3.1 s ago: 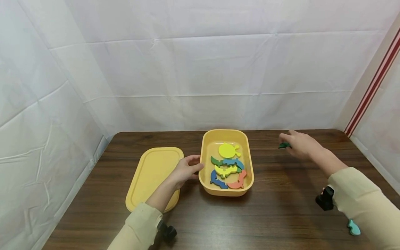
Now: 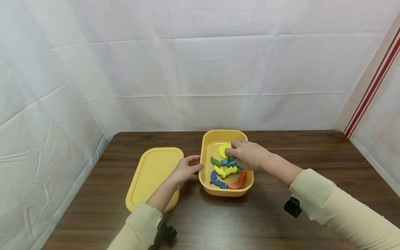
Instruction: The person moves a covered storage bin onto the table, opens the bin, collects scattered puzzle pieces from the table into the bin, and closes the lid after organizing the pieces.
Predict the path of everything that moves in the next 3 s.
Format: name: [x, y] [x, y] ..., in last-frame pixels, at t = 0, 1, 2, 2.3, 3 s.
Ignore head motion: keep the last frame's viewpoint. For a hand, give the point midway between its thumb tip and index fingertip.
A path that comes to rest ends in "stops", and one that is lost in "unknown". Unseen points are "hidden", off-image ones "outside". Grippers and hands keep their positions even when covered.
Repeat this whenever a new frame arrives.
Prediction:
dark green fish puzzle piece: [232, 159] [226, 170] [231, 186] stops
right hand: [227, 158] [219, 167] [218, 168] [222, 167] [237, 167]

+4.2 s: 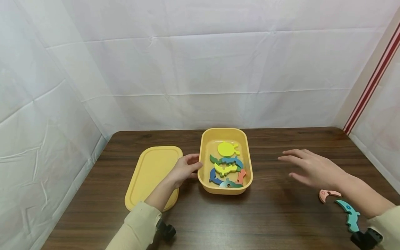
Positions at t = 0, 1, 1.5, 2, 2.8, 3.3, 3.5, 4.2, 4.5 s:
pink dolphin puzzle piece: [329, 194] [329, 194] [329, 194] [325, 193] [322, 192] [320, 191] [319, 189] [315, 181] [312, 175]
right hand: [276, 164] [302, 179] [308, 187] [311, 191] [311, 189] [309, 189] [311, 187] [304, 178] [303, 173]

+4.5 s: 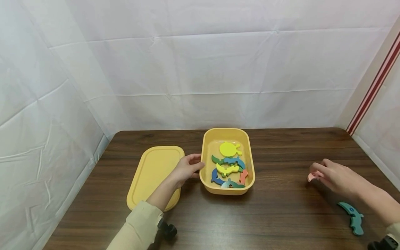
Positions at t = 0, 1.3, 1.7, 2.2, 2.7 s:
pink dolphin puzzle piece: [315, 176] [295, 157] [286, 152] [274, 148] [260, 147]
right hand: [305, 174] [286, 157] [277, 153] [265, 148] [251, 148]

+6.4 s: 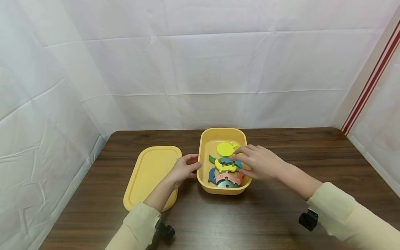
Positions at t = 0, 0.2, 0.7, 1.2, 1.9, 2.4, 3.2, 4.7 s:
right hand: [230, 164] [235, 163] [250, 159] [268, 160] [289, 165] [302, 173] [313, 187] [323, 203]

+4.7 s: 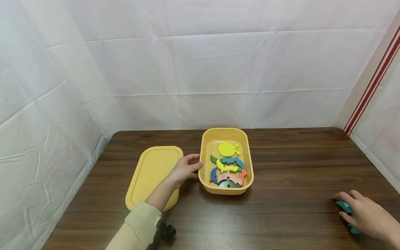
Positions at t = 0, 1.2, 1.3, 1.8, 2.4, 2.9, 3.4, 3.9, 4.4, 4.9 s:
teal dolphin puzzle piece: [349, 211] [345, 208] [345, 208] [343, 202] [334, 190] [325, 181] [318, 174] [310, 165] [302, 158] [292, 153]
right hand: [326, 204] [327, 203] [327, 203] [326, 198] [319, 186] [310, 178] [303, 171] [296, 164] [291, 156] [281, 152]

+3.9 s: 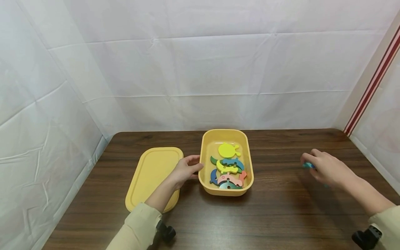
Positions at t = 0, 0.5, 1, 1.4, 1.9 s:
teal dolphin puzzle piece: [310, 166] [302, 159] [292, 154] [283, 150] [272, 147]
right hand: [297, 165] [291, 158] [281, 153] [273, 150] [263, 146]

